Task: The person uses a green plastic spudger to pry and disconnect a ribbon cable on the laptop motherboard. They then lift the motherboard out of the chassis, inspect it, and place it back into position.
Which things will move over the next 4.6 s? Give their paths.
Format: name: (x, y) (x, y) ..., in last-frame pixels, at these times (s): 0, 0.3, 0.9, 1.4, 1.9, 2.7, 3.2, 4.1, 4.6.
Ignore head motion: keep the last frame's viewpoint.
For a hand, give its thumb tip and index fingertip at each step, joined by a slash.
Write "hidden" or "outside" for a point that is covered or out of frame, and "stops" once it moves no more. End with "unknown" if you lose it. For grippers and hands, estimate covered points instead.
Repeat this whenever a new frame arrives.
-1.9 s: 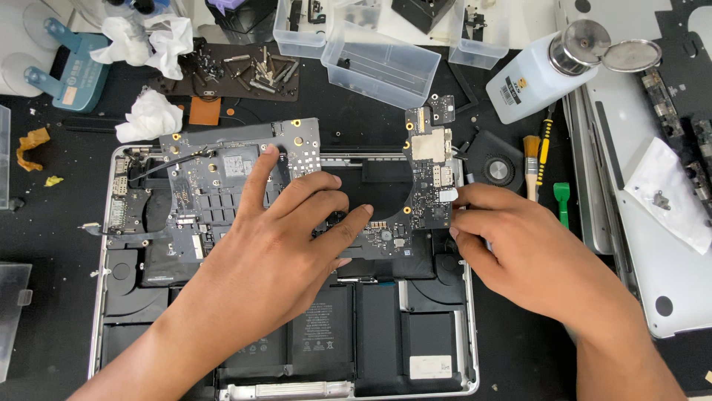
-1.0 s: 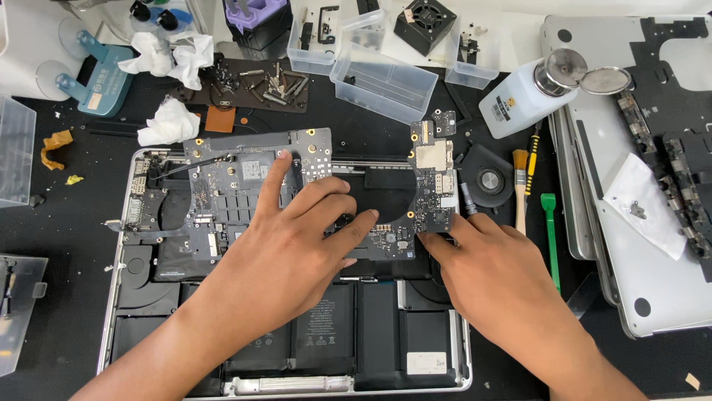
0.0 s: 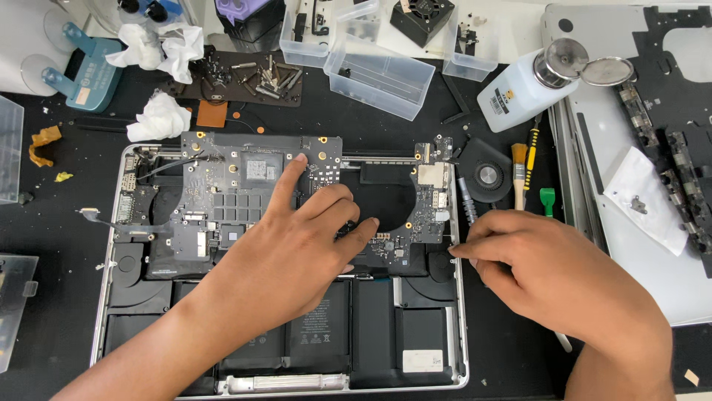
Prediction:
black laptop motherboard: (307, 206) (312, 214) (316, 231) (327, 229) (321, 226) (327, 225) (323, 228) (316, 219) (311, 222)
left hand: (325, 256)/(370, 220) (345, 274)/(375, 229) (352, 301)/(379, 256) (366, 287)/(380, 249) (355, 280)/(368, 244) (363, 282)/(373, 248) (360, 282)/(364, 255) (357, 280)/(385, 233) (349, 289)/(378, 242)
right hand: (478, 262)/(452, 259) (477, 262)/(450, 253) (471, 280)/(451, 261) (478, 299)/(459, 261) (475, 302)/(454, 262) (476, 305)/(455, 264) (473, 306)/(454, 265) (473, 286)/(457, 259) (474, 285)/(457, 265)

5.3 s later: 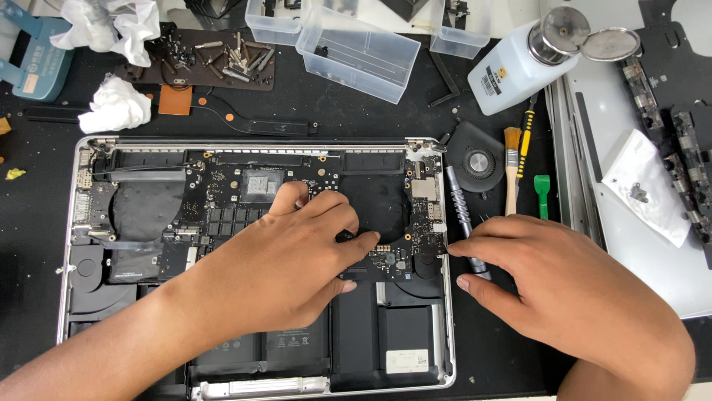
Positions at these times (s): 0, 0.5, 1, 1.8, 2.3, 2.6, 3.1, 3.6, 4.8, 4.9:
right hand: (461, 279)/(449, 254) (459, 209)/(454, 185) (438, 167)/(428, 152) (435, 170)/(426, 150) (432, 166)/(428, 147) (431, 166)/(425, 146) (431, 162)/(425, 147) (446, 207)/(440, 168) (431, 154)/(415, 141) (433, 147)/(413, 141)

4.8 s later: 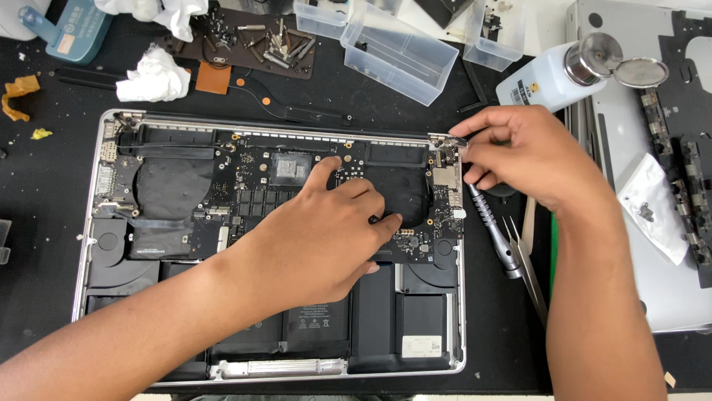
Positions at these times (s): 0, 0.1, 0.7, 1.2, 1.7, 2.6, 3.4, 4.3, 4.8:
left hand: (369, 267)/(390, 219) (370, 265)/(389, 220) (370, 265)/(391, 219) (370, 262)/(393, 218) (372, 269)/(395, 216) (370, 241)/(378, 201) (192, 157)/(196, 147) (218, 183)/(205, 134) (240, 245)/(237, 138)
right hand: (465, 154)/(448, 141) (469, 148)/(448, 140) (448, 151)/(442, 143) (443, 150)/(443, 137) (447, 151)/(445, 144) (392, 263)/(372, 174) (393, 257)/(382, 197) (383, 262)/(376, 219) (394, 240)/(373, 178)

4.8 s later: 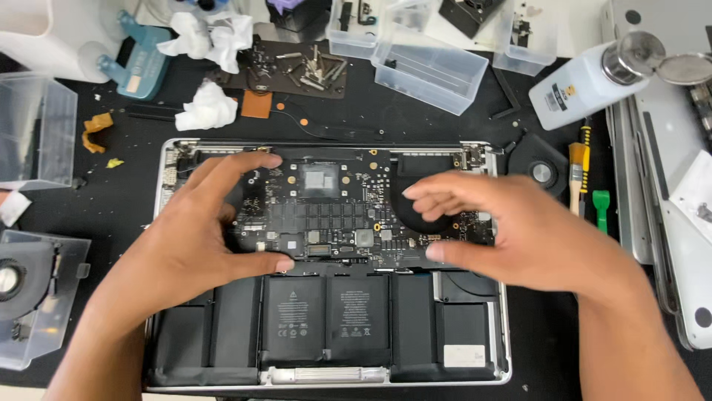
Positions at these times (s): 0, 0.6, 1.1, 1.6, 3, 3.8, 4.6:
left hand: (286, 263)/(280, 165) (280, 279)/(286, 166) (278, 279)/(282, 172) (279, 278)/(280, 165) (274, 286)/(276, 168) (286, 280)/(287, 167) (277, 265)/(281, 161)
right hand: (430, 256)/(407, 196) (511, 180)/(508, 179) (485, 171)/(485, 161) (448, 182)/(469, 157) (512, 182)/(496, 136) (501, 168)/(496, 126) (538, 244)/(515, 241)

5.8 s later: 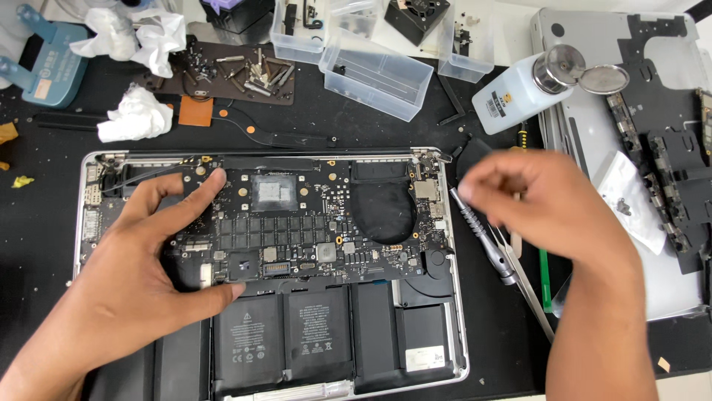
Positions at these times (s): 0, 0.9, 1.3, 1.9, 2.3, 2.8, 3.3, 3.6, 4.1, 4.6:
right hand: (466, 195)/(456, 200) (442, 171)/(432, 165) (447, 171)/(431, 153) (447, 181)/(430, 170) (443, 160)/(436, 166) (442, 159)/(427, 126) (444, 170)/(435, 130) (423, 169)/(426, 139) (431, 165)/(424, 150) (471, 215)/(449, 151)

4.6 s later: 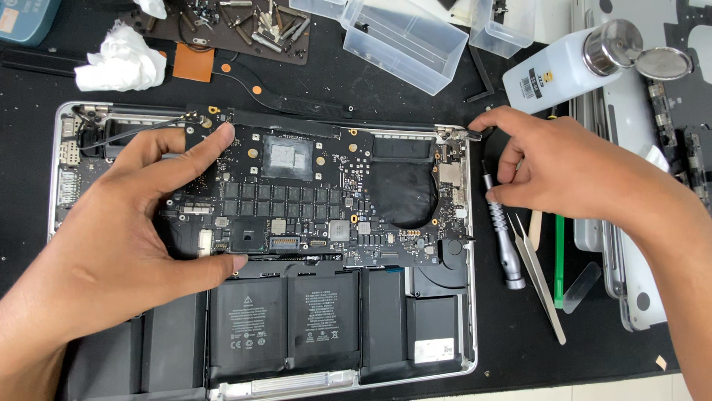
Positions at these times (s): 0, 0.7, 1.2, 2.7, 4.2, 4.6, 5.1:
left hand: (235, 264)/(233, 129) (232, 260)/(234, 126) (235, 261)/(231, 125) (228, 265)/(218, 130) (231, 259)/(218, 126) stops
right hand: (493, 200)/(473, 129) (458, 158)/(451, 123) (462, 140)/(455, 138) (469, 149)/(456, 138) (459, 151)/(449, 132) (460, 151)/(450, 131) (472, 182)/(462, 138)

